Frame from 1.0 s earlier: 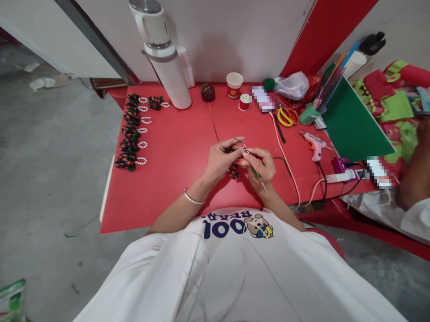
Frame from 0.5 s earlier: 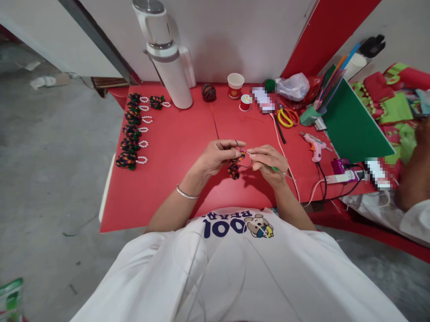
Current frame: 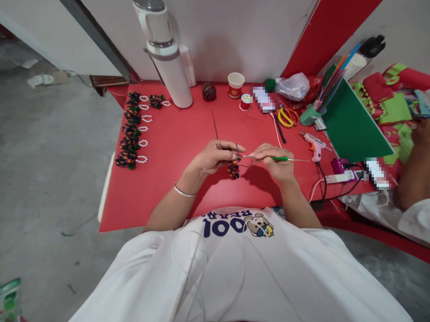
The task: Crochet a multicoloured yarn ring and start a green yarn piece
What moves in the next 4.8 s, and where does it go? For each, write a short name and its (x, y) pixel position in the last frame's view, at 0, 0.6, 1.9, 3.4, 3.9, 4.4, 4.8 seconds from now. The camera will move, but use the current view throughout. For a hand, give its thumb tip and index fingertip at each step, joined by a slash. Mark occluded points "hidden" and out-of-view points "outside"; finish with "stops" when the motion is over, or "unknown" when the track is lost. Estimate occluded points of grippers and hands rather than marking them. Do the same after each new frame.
green-handled crochet hook: (277, 159) (264, 166) (265, 168) (268, 163) (272, 159) (270, 153) (270, 151)
left hand: (239, 159)/(242, 150) (248, 156)/(248, 145) (252, 155)/(249, 145) (244, 152)/(242, 143) (240, 154)/(242, 146) (246, 158)/(245, 145) (246, 160)/(247, 145)
right hand: (260, 161)/(252, 158) (248, 161)/(244, 153) (252, 158)/(248, 152) (249, 159)/(244, 158) (254, 155)/(250, 159) (264, 146)/(256, 150) (265, 144)/(255, 150)

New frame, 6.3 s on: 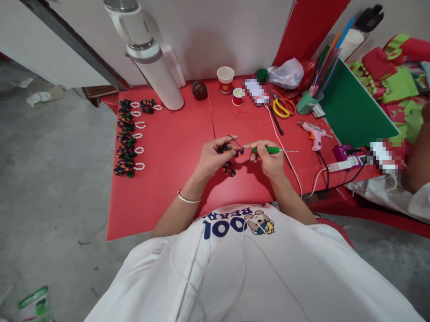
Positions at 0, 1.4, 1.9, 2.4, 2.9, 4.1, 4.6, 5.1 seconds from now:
green-handled crochet hook: (268, 150) (252, 100) (257, 99) (258, 98) (256, 99) (258, 101) stops
multicoloured crocheted yarn piece: (230, 164) (213, 113) (207, 118) (208, 119) (209, 120) (206, 121) (216, 117) (212, 118)
left hand: (238, 153)/(238, 139) (222, 102)/(216, 85) (220, 105)/(216, 84) (222, 106)/(217, 84) (225, 107)/(219, 82) (220, 106)/(215, 82) (223, 101)/(217, 84) (221, 98)/(218, 84)
right hand: (257, 144)/(250, 148) (228, 95)/(221, 99) (234, 91)/(229, 98) (234, 91)/(228, 99) (232, 92)/(226, 99) (234, 97)/(227, 101) stops

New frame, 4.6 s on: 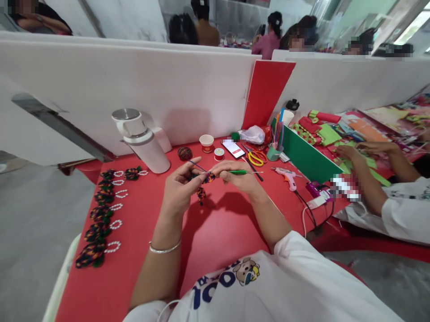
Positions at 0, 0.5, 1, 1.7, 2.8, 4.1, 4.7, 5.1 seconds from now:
green-handled crochet hook: (237, 173) (237, 172) (239, 170) (241, 171) (240, 172) (233, 177) (225, 184) (234, 179)
multicoloured crocheted yarn piece: (203, 186) (200, 187) (201, 187) (198, 190) (199, 190) (200, 191) (199, 192) (200, 194)
left hand: (208, 175)/(202, 160) (207, 173)/(202, 159) (207, 176)/(203, 160) (207, 174)/(202, 160) (207, 174)/(202, 160) (207, 171)/(200, 158) (207, 170)/(194, 152) (207, 176)/(201, 158)
right hand: (218, 175)/(211, 175) (219, 173)/(213, 174) (221, 174)/(216, 174) (222, 173)/(217, 173) (220, 174)/(216, 176) (212, 177)/(208, 176) (208, 181)/(202, 175) (214, 185)/(209, 181)

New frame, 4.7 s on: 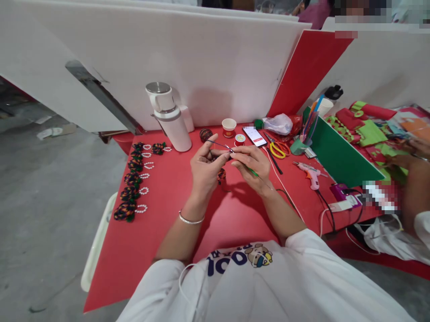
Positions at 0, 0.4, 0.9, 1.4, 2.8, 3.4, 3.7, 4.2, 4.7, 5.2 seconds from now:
green-handled crochet hook: (249, 170) (260, 166) (267, 163) (264, 161) (261, 160) (262, 159) (262, 159) (262, 158) (261, 155) (262, 154)
multicoloured crocheted yarn piece: (222, 174) (222, 176) (223, 177) (223, 172) (224, 174) (224, 175) (224, 175) (224, 174) (227, 176) (229, 178)
left hand: (233, 153)/(220, 133) (232, 159)/(226, 140) (231, 159)/(227, 143) (237, 161)/(230, 139) (241, 162)/(228, 135) (239, 162)/(229, 136) (240, 162)/(229, 136) (240, 163)/(229, 136) (241, 164)/(227, 132) (240, 168)/(231, 134)
right hand: (232, 164)/(228, 157) (239, 169)/(234, 164) (247, 163)/(241, 166) (246, 160)/(238, 161) (240, 159)/(236, 157) (244, 157)/(237, 157) (244, 157)/(238, 156) (245, 157)/(238, 157) (250, 153)/(241, 153) (252, 155)/(244, 155)

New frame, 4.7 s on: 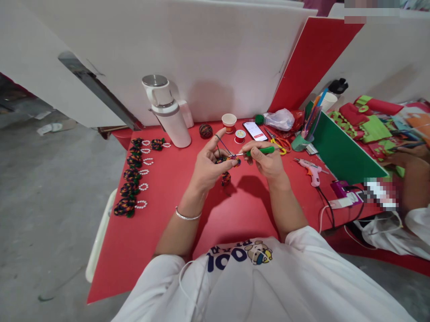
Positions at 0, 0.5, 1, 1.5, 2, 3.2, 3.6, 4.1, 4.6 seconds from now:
green-handled crochet hook: (262, 151) (263, 151) (265, 153) (270, 158) (271, 156) (260, 161) (263, 175) (258, 175) (267, 184)
multicoloured crocheted yarn piece: (226, 173) (229, 175) (229, 177) (232, 185) (232, 185) (221, 164) (231, 180) (234, 193) (236, 199)
left hand: (240, 161)/(227, 127) (240, 165)/(231, 130) (239, 169)/(234, 132) (233, 176)/(242, 139) (233, 174)/(242, 140) (240, 164)/(231, 133) (245, 182)/(235, 156) (242, 201)/(237, 183) (234, 205)/(236, 202)
right hand: (250, 150)/(241, 149) (253, 151)/(244, 152) (255, 158)/(247, 155) (258, 171)/(250, 164) (261, 159)/(251, 159) (255, 144)/(255, 156) (262, 159)/(259, 167) (260, 160)/(253, 166) (266, 170)/(261, 178)

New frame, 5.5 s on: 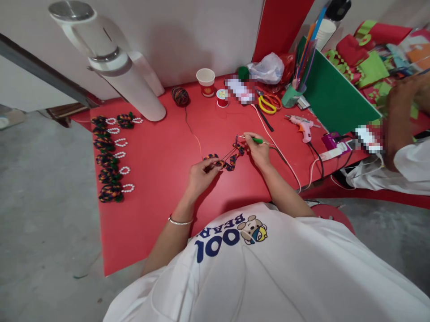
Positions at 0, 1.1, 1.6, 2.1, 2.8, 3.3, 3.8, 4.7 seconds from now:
green-handled crochet hook: (255, 140) (236, 146) stops
multicoloured crocheted yarn piece: (227, 161) (221, 160) (221, 160) (221, 160) (213, 161) (211, 161) (220, 159) (220, 159)
scissors with yellow and red handles: (267, 103) (267, 103) (264, 101) (270, 105) (224, 150) (221, 152) (238, 177) (236, 170)
left hand: (220, 166)/(221, 161) (199, 156)/(199, 163) (197, 159)/(199, 161) (198, 159)/(200, 161) (207, 163)/(205, 168) (207, 161)/(208, 164) (201, 148)/(199, 156) (214, 151)/(215, 153)
right hand: (244, 134)/(243, 134) (254, 130)/(249, 128) (261, 103)/(265, 96) (265, 105)/(275, 94) (212, 159)/(215, 141) (207, 163)/(211, 144) (236, 177)/(222, 179) (235, 164)/(220, 169)

